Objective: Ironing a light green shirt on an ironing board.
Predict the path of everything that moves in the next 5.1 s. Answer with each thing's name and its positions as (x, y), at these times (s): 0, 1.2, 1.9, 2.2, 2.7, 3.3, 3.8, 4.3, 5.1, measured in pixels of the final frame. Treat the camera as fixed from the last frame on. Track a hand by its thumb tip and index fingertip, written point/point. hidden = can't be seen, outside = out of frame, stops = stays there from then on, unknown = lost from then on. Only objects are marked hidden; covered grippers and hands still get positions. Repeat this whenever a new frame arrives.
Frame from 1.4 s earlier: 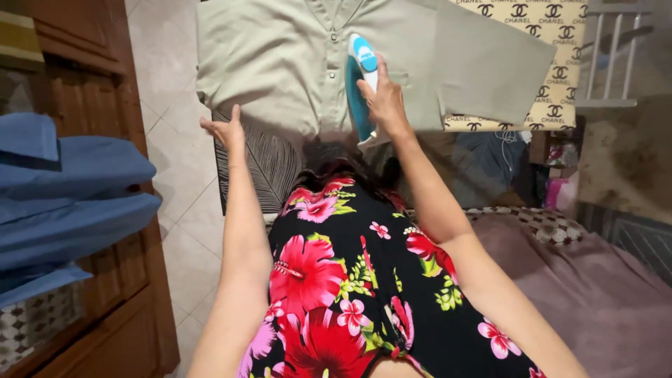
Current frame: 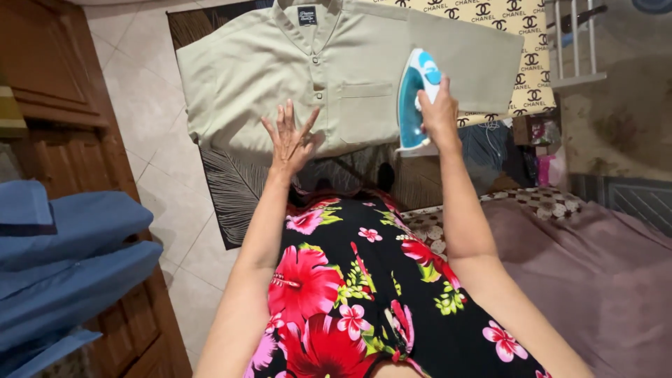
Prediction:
blue and white steam iron: (418, 101) (406, 55) (432, 61) (512, 72) (438, 83) (443, 78) (534, 75) (405, 54) (483, 107)
left hand: (318, 138)/(316, 108) (319, 152)/(315, 121) (315, 156)/(309, 125) (314, 156)/(308, 124) (316, 154)/(311, 122) (318, 152)/(311, 122) (313, 153)/(306, 121) (311, 160)/(304, 129) (308, 161)/(300, 132)
right hand: (409, 92)/(432, 72) (406, 44)/(420, 16) (421, 63)/(435, 37) (499, 69)/(524, 50) (421, 84)/(432, 57) (425, 81)/(437, 55) (518, 76)/(534, 60) (390, 57)/(391, 24) (461, 106)/(475, 86)

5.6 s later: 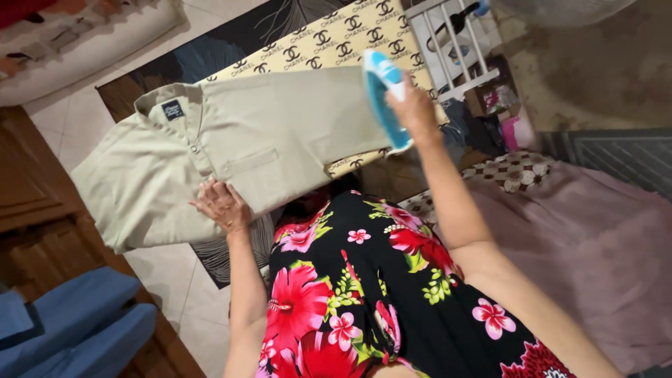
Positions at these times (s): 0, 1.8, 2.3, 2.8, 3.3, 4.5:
blue and white steam iron: (387, 100) (395, 16) stops
light green shirt: (236, 150) (205, 184) (178, 136) (135, 59) (238, 135) (203, 136)
left hand: (230, 185)/(224, 184) (52, 318)/(47, 306) unknown
right hand: (389, 93)/(402, 71) (443, 12)/(414, 3) unknown

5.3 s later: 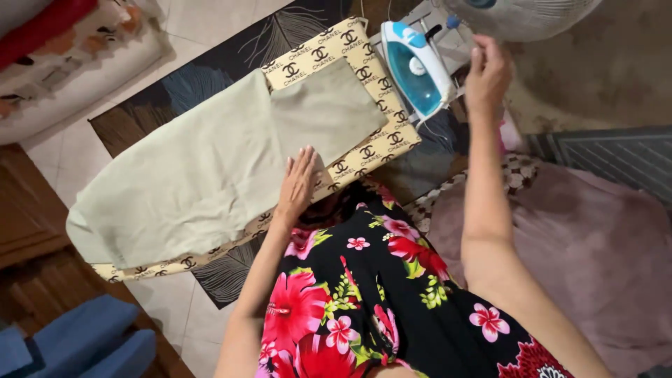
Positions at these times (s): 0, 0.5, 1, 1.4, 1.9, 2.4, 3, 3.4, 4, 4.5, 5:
spray bottle with black trigger: hidden (436, 53) (472, 75) (509, 127) (408, 155) (346, 161) (310, 141) (353, 145) (396, 168) (435, 136) (470, 18)
left hand: (322, 175)/(315, 152) (361, 120)/(345, 92) (368, 142)/(353, 109) (361, 173)/(358, 141) (244, 195)/(218, 176) (193, 231)/(166, 239) (195, 226)/(185, 219) (190, 228)/(183, 222) (188, 230)/(184, 224) (193, 218)/(170, 224) (271, 153)/(248, 144)
right hand: (476, 50)/(474, 39) (436, 50)/(427, 38) (481, 73)/(496, 69) (555, 82)/(561, 80) (398, 107)/(396, 118) (310, 136)/(326, 145) (266, 116)/(283, 118) (317, 109)/(337, 122) (367, 142)/(378, 152) (410, 105)/(427, 108) (467, 10)/outside

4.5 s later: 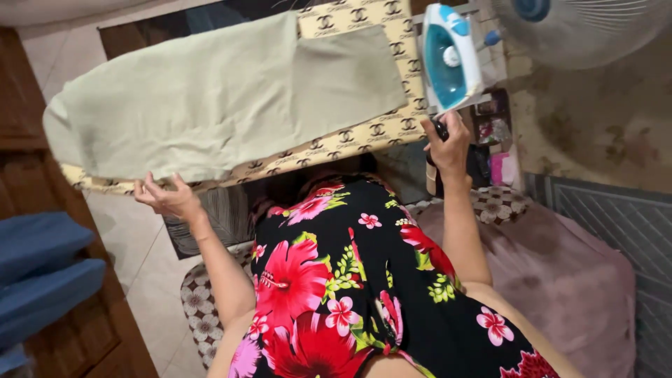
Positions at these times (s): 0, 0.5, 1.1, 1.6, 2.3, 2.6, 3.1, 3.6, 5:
blue and white steam iron: (450, 58) (450, 58) (450, 58) (428, 53) (312, 49) (261, 70) (277, 87) (295, 72) (335, 45)
spray bottle with black trigger: (436, 158) (508, 46) (466, 31) (437, 38) stops
left hand: (176, 172)/(150, 171) (273, 128)/(251, 113) (275, 146)/(256, 130) (272, 131)/(253, 113) (279, 136)/(258, 112) (274, 134)/(264, 109) (268, 134)/(267, 110) stops
right hand: (422, 120)/(436, 128) (499, 45)/(512, 33) (470, 19)/(475, 7) (437, 71)/(452, 60) (343, 58)/(353, 19) (291, 88)/(311, 50) (309, 100)/(318, 69) (320, 79)/(330, 45) (359, 54)/(374, 22)

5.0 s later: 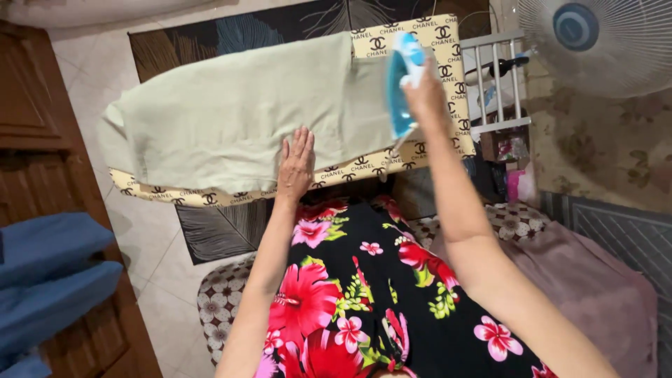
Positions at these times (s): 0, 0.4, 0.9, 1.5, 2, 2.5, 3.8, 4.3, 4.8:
blue and white steam iron: (405, 86) (387, 138) (441, 87) (364, 153) (283, 165) (348, 149) (342, 125) (299, 93) (354, 113)
light green shirt: (268, 113) (268, 113) (268, 113) (268, 113) (283, 119) (286, 118) (296, 121) (286, 126) (285, 119)
left hand: (312, 154)/(310, 132) (312, 154)/(314, 131) (312, 159)/(313, 136) (225, 170)/(202, 156) (197, 177)/(191, 178) (199, 177)/(202, 181) (204, 180)/(206, 187) stops
right hand: (410, 84)/(428, 53) (385, 138)/(404, 117) (446, 82)/(467, 55) (381, 165)/(358, 137) (280, 177)/(256, 159) (355, 155)/(332, 134) (341, 131)/(344, 99) (295, 89)/(309, 61) (356, 115)/(374, 89)

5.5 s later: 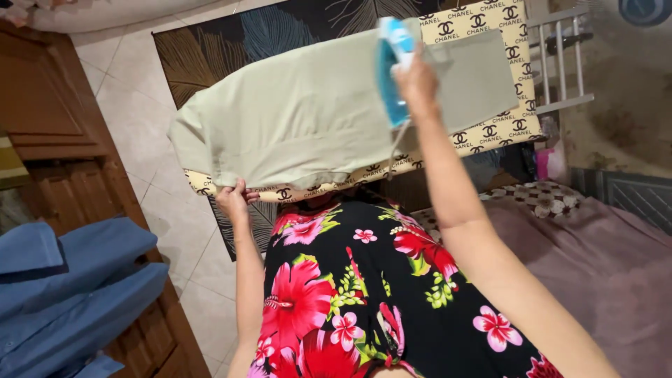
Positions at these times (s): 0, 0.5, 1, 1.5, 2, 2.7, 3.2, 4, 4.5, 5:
blue and white steam iron: (396, 71) (382, 119) (374, 104) (368, 149) (345, 152) (340, 153) (330, 160) (347, 96) (376, 74) (446, 112)
right hand: (399, 68)/(421, 41) (384, 120)/(398, 97) (372, 106)/(389, 81) (372, 158)/(356, 138) (359, 159)/(335, 143) (349, 160)/(327, 140) (334, 167)/(311, 151) (342, 90)/(354, 64) (377, 68)/(391, 44) (451, 112)/(463, 85)

